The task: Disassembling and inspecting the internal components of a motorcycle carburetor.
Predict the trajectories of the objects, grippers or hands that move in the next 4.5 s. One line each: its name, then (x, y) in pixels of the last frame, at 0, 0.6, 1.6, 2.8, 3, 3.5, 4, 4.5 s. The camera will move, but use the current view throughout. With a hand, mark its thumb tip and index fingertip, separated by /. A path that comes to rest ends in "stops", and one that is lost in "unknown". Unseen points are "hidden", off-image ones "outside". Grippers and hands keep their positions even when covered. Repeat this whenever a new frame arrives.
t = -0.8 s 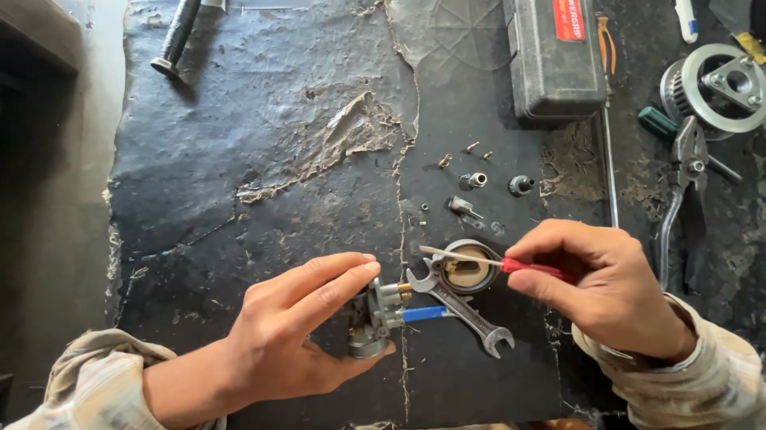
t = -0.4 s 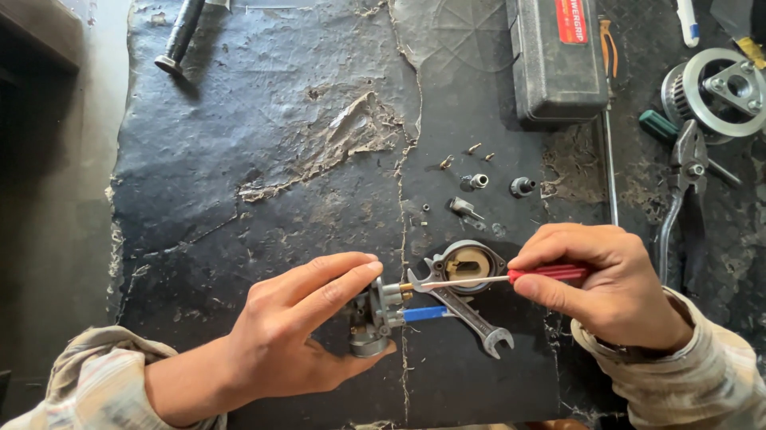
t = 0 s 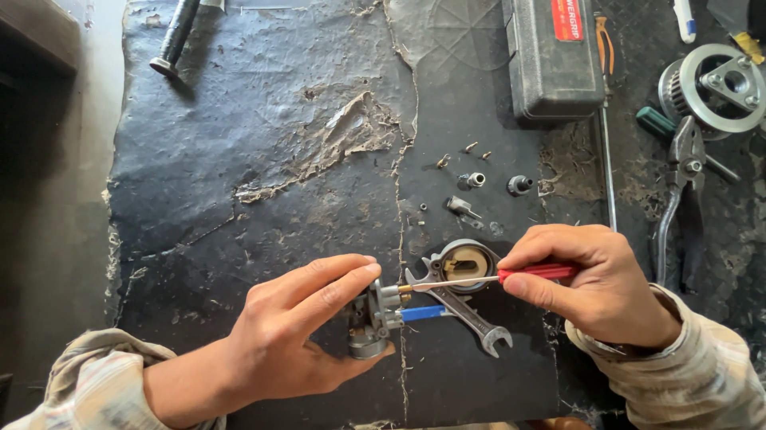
metal carburetor body: (371, 319) (372, 320) (393, 343) (396, 342) (396, 343) (397, 343) (384, 326) (382, 327)
red-handled screwdriver: (503, 277) (497, 275) (461, 310) (457, 315) (460, 314) (462, 322) (476, 313) (493, 308)
left hand: (381, 342)/(374, 269) (384, 346)/(378, 271) (389, 364)/(408, 305) (379, 369)/(414, 312) (378, 372)/(415, 315) (380, 368)/(414, 317) (378, 343)/(394, 286) (374, 347)/(391, 288)
right hand: (512, 285)/(508, 271) (506, 294)/(504, 277) (438, 324)/(433, 316) (438, 330)/(434, 329) (439, 334)/(435, 332) (439, 326)/(434, 325) (451, 324)/(448, 316) (461, 324)/(459, 316)

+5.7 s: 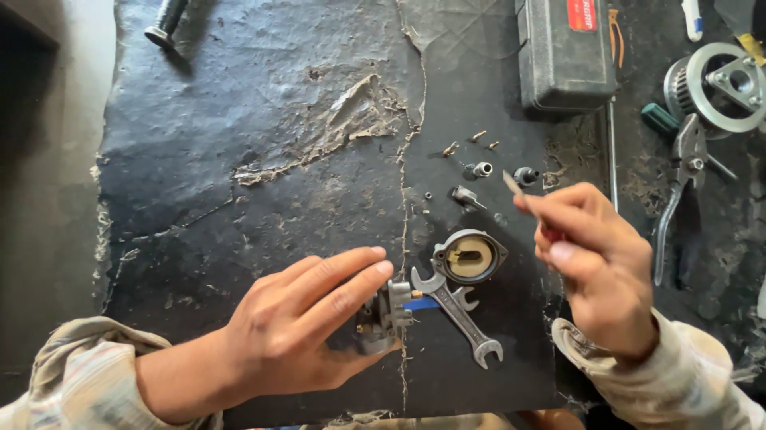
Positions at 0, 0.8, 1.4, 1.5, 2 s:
red-handled screwdriver: (541, 220) (516, 277) stops
right hand: (548, 236)/(529, 205) (541, 267)/(536, 260) (541, 262)/(530, 262) stops

